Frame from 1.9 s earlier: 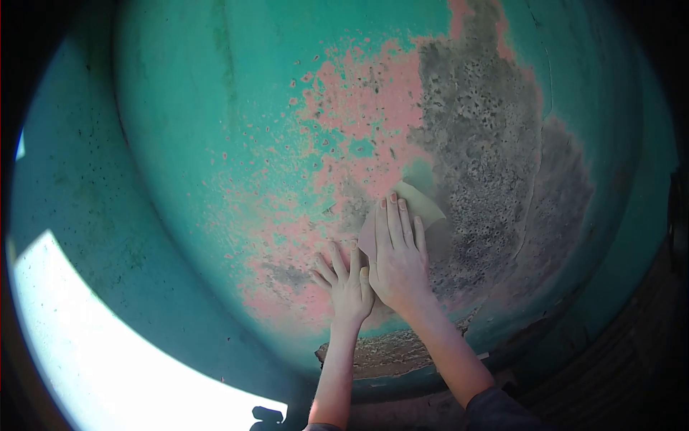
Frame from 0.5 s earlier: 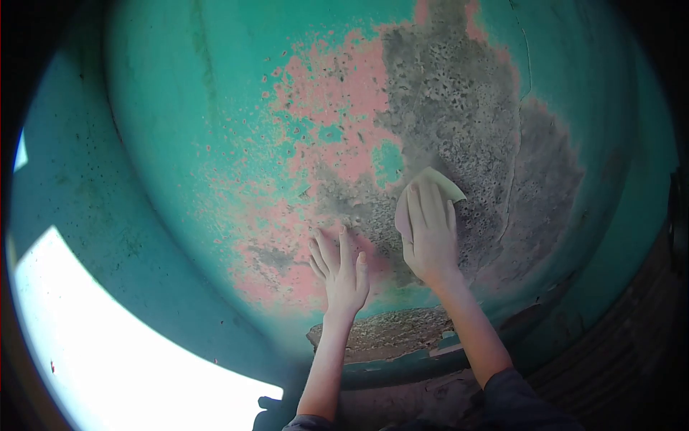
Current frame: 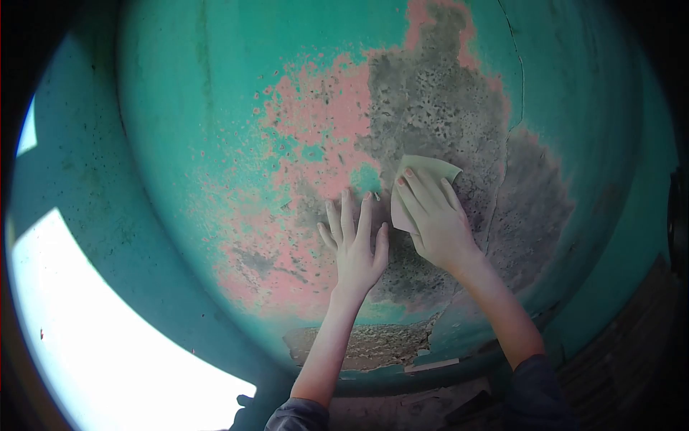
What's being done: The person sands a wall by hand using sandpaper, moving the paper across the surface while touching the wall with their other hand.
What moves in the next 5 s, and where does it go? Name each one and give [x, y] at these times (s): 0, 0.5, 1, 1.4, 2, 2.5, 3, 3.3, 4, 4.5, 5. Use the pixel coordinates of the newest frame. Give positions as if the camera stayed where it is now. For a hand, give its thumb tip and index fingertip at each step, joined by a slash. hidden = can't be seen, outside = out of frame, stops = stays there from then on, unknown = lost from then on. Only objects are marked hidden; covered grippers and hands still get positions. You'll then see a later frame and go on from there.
pale green sandpaper sheet: [423, 193] [413, 170] [408, 140] [402, 121] [426, 67] [437, 85] [437, 70] [437, 78] [435, 101] [396, 255] [382, 260]
left hand: [381, 229]/[368, 197] [380, 217]/[369, 192] [371, 221]/[361, 192] [362, 217]/[352, 187] unknown
right hand: [415, 222]/[405, 182] [406, 202]/[393, 162] [389, 170]/[385, 126] [381, 149]/[382, 101] [397, 99]/[409, 53] [413, 107]/[420, 64] [420, 101]/[418, 58] [421, 101]/[417, 58] [412, 134]/[412, 89] [382, 273]/[382, 240] [368, 279]/[367, 247]

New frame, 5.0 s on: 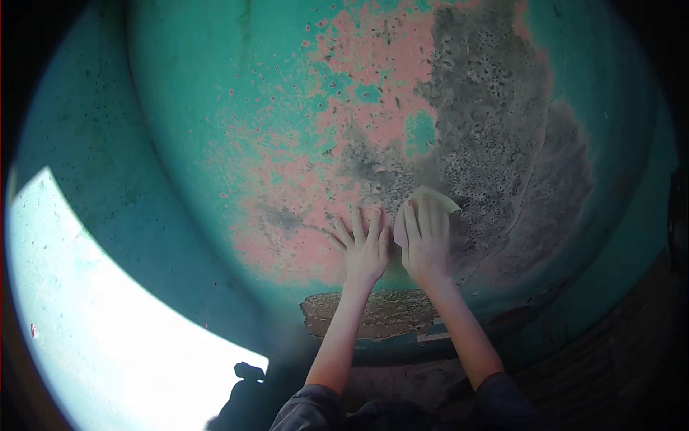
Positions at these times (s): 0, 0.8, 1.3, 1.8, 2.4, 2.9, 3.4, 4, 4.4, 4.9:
pale green sandpaper sheet: [424, 218] [411, 247] [405, 244] [403, 216] [421, 267] [421, 257] [435, 236] [438, 270] [461, 264] [509, 229]
left hand: [385, 233]/[372, 209] [380, 245]/[369, 221] [375, 254]/[369, 230] [377, 253]/[368, 232] unknown
right hand: [407, 238]/[410, 203] [395, 261]/[394, 233] [392, 256]/[388, 229] [387, 240]/[386, 204] [407, 279]/[413, 249] [407, 274]/[406, 245] [410, 253]/[428, 220] [417, 275]/[435, 259] [439, 265]/[459, 250] [486, 234]/[507, 216]

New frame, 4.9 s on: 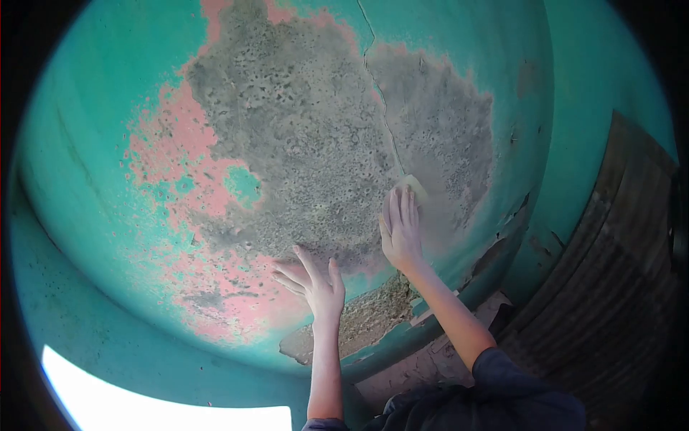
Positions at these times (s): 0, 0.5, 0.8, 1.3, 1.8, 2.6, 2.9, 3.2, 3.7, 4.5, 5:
pale green sandpaper sheet: [405, 203] [433, 156] [432, 171] [446, 83] [446, 58] [447, 66] [440, 68] [408, 184] [385, 235] [363, 282] [366, 279]
left hand: [334, 263]/[296, 248] [400, 198]/[384, 172] unknown
right hand: [383, 221]/[396, 192] [416, 187]/[422, 148] [419, 196]/[425, 159] [432, 110]/[439, 71] [435, 88]/[439, 50] [434, 94]/[438, 57] [426, 91]/[428, 58] [402, 209]/[396, 174] [376, 256]/[373, 224] [347, 294]/[360, 274] [349, 290]/[361, 269]

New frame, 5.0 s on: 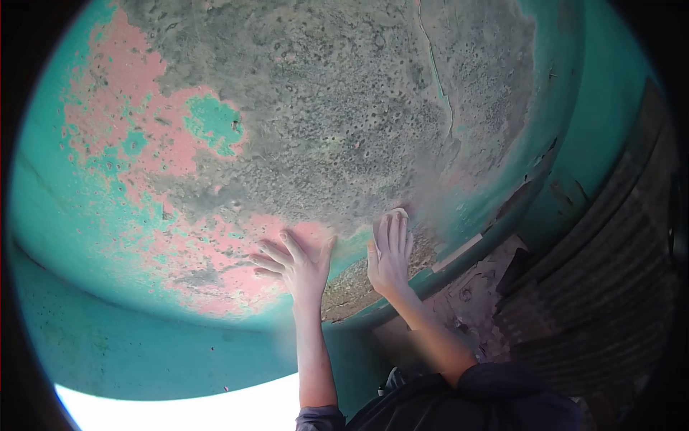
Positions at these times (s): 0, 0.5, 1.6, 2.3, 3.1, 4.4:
pale green sandpaper sheet: [392, 230] [405, 215] [402, 211] [386, 223] [389, 207] [353, 237]
right hand: [372, 244]/[386, 218] [387, 225]/[401, 201] [381, 230]/[396, 195] [371, 247]/[376, 213] [371, 234]/[373, 198] [353, 257]/[333, 231]

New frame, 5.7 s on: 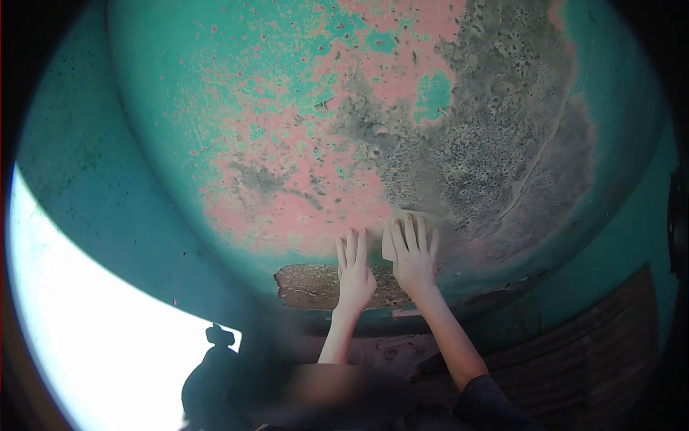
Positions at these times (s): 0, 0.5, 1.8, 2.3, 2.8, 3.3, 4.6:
pale green sandpaper sheet: [409, 235] [399, 219] [396, 215] [385, 229] [367, 221] [336, 214] [278, 181]
right hand: [400, 251]/[397, 223] [388, 242]/[387, 208] [443, 204]/[439, 184] [443, 207]/[436, 189] [444, 207]/[437, 192] [445, 207]/[439, 192] [400, 211]/[394, 187]

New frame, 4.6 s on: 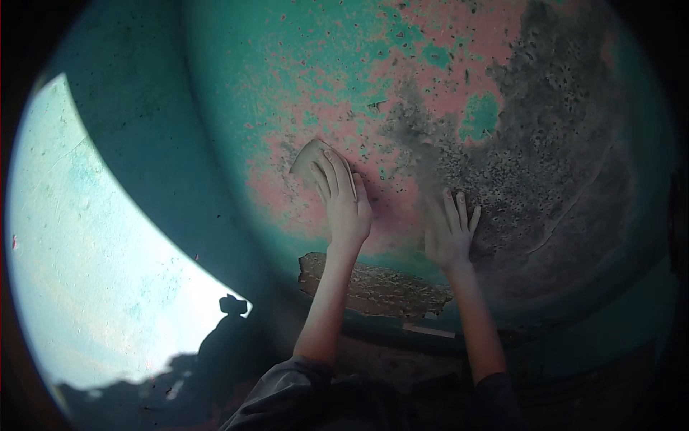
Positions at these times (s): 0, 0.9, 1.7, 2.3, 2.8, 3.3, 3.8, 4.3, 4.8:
pale green sandpaper sheet: [322, 168] [348, 179] [379, 198] [414, 243] [439, 226] [438, 251] [454, 257] [507, 278] [512, 282]
left hand: [357, 178]/[332, 152] [384, 198]/[366, 168] [404, 217]/[390, 184] [430, 262]/[428, 234] [452, 255]/[449, 219] [428, 257]/[417, 231] [436, 264]/[440, 241] [453, 260]/[449, 222] [478, 266]/[479, 228]
right hand: [431, 223]/[430, 199] [422, 240]/[420, 218] [425, 266]/[431, 240] [440, 274]/[453, 249] [451, 270]/[460, 248] [443, 270]/[449, 259] [434, 266]/[456, 247] [485, 272]/[508, 269] [492, 278]/[514, 272]

